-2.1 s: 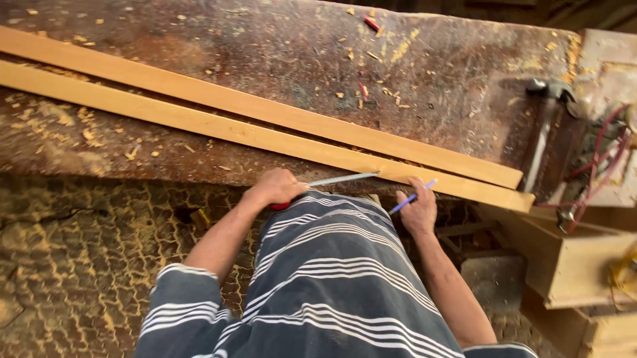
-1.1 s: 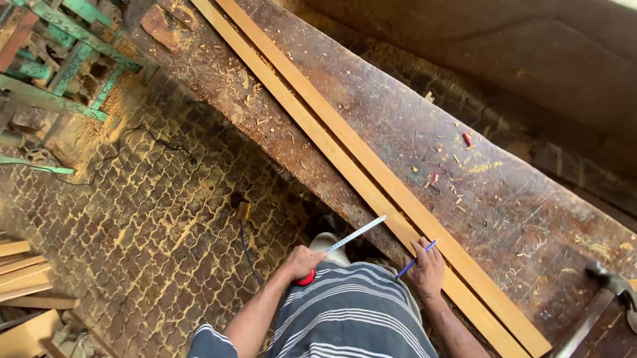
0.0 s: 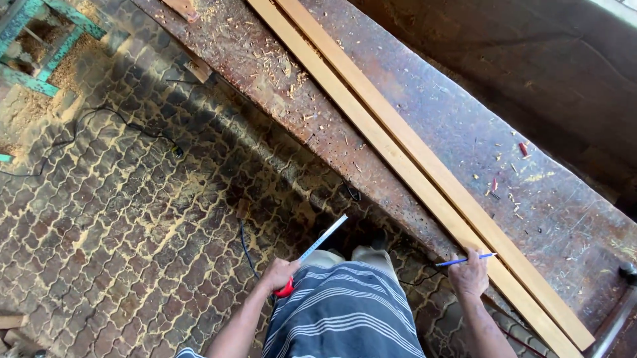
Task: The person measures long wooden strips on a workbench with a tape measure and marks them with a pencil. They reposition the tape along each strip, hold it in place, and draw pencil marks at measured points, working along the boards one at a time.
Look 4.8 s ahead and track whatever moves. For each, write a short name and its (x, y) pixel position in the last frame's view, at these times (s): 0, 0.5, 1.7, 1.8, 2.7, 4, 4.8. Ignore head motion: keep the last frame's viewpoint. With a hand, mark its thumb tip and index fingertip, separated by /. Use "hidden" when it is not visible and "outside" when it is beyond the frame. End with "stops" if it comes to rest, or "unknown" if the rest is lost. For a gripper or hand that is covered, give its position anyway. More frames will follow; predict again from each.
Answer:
red tape measure: (285, 288) (276, 274) (208, 203) (202, 189) (194, 154) (159, 164) (191, 167)
blue pencil: (466, 260) (463, 237) (305, 95) (312, 92) (300, 113) (318, 138) (331, 142)
long pale wooden strip: (390, 154) (390, 154) (357, 146) (359, 146) (334, 148) (358, 176) (353, 167)
left hand: (299, 262)/(289, 278) (288, 250)/(279, 265) (210, 196)/(205, 213) (203, 182)/(198, 199) (194, 150)/(185, 164) (171, 152)/(173, 164) (197, 148)/(200, 159)
right hand: (453, 255)/(465, 248) (445, 233)/(458, 230) (303, 98)/(303, 83) (307, 98)/(306, 82) (292, 121)/(297, 104) (315, 143)/(319, 124) (323, 148)/(331, 128)

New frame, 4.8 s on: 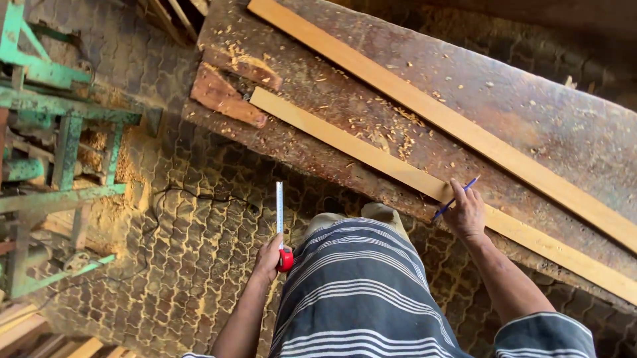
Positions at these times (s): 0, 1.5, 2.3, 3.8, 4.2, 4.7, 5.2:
red tape measure: (285, 260) (315, 130) (302, 123) (412, 156) (420, 157) (421, 159) (408, 162)
blue pencil: (455, 199) (460, 179) (466, 176) (470, 176) (471, 176) (469, 177) (482, 223)
long pale wooden strip: (478, 212) (488, 207) (504, 208) (510, 209) (518, 210) (503, 210) (454, 188)
left hand: (280, 234)/(286, 243) (295, 116)/(302, 119) (287, 112)/(292, 113) (396, 145)/(410, 152) (404, 145)/(416, 151) (406, 148)/(416, 154) (396, 151)/(410, 159)
right hand: (443, 205)/(450, 181) (446, 187)/(456, 171) (449, 185)/(459, 167) (452, 186)/(464, 168) (452, 186)/(463, 167) (451, 185)/(461, 165) (469, 216)/(479, 210)

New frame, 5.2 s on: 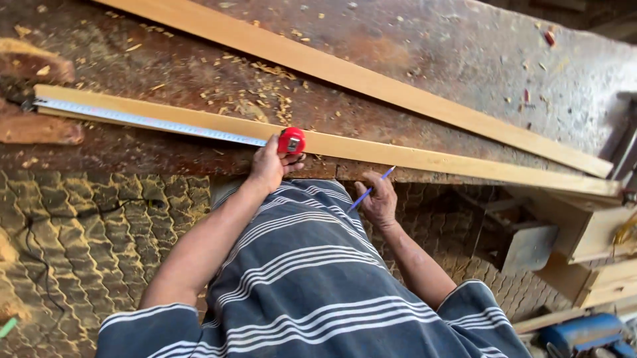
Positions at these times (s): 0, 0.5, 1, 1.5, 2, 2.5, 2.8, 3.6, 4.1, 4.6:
red tape measure: (291, 142) (251, 174) (224, 219) (217, 233) (242, 264) (264, 257) (269, 255) (268, 254) (275, 237) (262, 216)
blue pencil: (371, 189) (365, 215) (338, 240) (399, 224) (437, 167) (439, 165) (440, 165) (441, 162) (398, 206) (370, 205)
left hand: (274, 135)/(292, 139) (234, 158)/(253, 164) (234, 198)/(236, 208) (228, 212)/(225, 221) (245, 242)/(242, 249) (265, 236)/(262, 249) (271, 234)/(269, 245) (270, 234)/(268, 245) (281, 234)/(276, 244) (273, 213)/(261, 219)
right hand: (358, 185)/(366, 176) (360, 204)/(352, 208) (326, 232)/(320, 236) (385, 206)/(386, 206) (423, 156)/(422, 154) (425, 154)/(426, 153) (426, 155)/(427, 154) (427, 152)/(428, 152) (386, 200)/(382, 195) (358, 202)/(361, 191)

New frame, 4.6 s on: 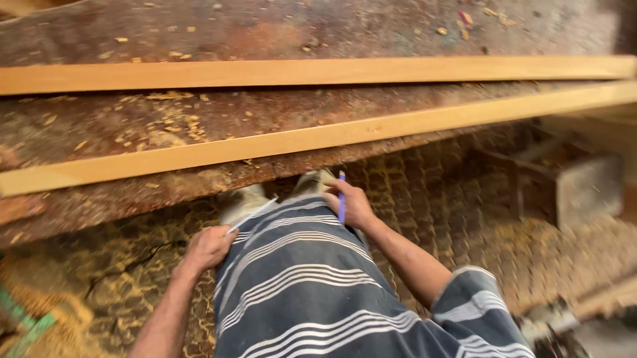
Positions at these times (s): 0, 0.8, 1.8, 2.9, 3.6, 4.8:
red tape measure: (227, 237) (155, 238) (202, 190) (231, 175) (163, 211) (78, 206)
blue pencil: (341, 197) (340, 223) (356, 173) (363, 158) (404, 135) (429, 123)
left hand: (235, 231)/(230, 239) (182, 223)/(160, 235) (210, 192)/(195, 206) (238, 176)/(223, 192) (183, 196)/(167, 204) (81, 188)/(74, 198)
right hand: (326, 197)/(327, 184) (326, 204)/(328, 205) (355, 159)/(355, 157) (363, 144)/(362, 146) (396, 131)/(397, 126) (421, 118)/(421, 121)

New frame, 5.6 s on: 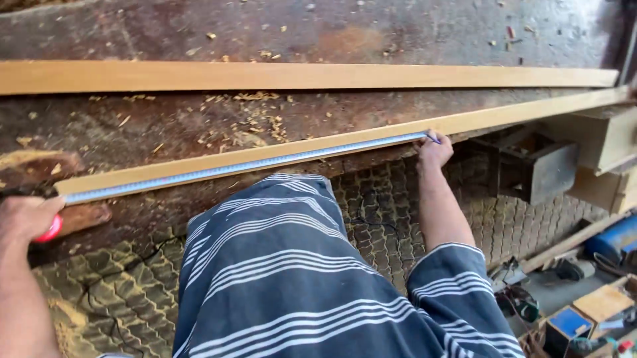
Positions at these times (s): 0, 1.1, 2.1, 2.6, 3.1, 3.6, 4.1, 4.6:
red tape measure: (47, 228) (18, 239) (91, 207) (87, 207) (67, 214) (66, 215) (45, 217) (38, 229)
blue pencil: (433, 138) (374, 189) (397, 208) (365, 184) (388, 200) (364, 204) (336, 166) (333, 169)
left hand: (65, 199)/(50, 210) (69, 182)/(60, 195) (102, 183)/(95, 188) (98, 182)/(92, 189) (84, 189)/(72, 191) (82, 190)/(71, 191) (74, 185)/(66, 201) (87, 184)/(78, 199)
right hand: (429, 133)/(431, 131) (374, 183)/(369, 185) (378, 197)/(378, 203) (352, 170)/(351, 159) (364, 188)/(355, 184) (337, 188)/(335, 187) (332, 161)/(331, 144) (328, 166)/(328, 150)

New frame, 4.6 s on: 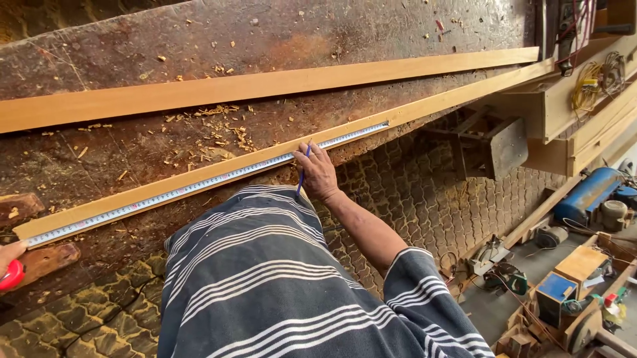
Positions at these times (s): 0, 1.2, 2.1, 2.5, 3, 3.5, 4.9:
red tape measure: (10, 274) (37, 266) (37, 268) (36, 267) (37, 266) (43, 269) (1, 282)
blue pencil: (304, 169) (287, 155) (286, 159) (285, 160) (283, 159) (284, 158) (338, 207)
left hand: (59, 221)/(51, 238) (54, 235)/(42, 244) (55, 238)/(42, 247) (55, 237)/(42, 246) (53, 237)/(43, 245) (57, 238)/(48, 248) (35, 231)/(31, 252)
right hand: (299, 167)/(296, 152) (263, 161)/(264, 161) (263, 164)/(263, 164) (262, 163)/(262, 163) (262, 162)/(261, 161) (261, 161)/(262, 162) (320, 203)/(319, 201)

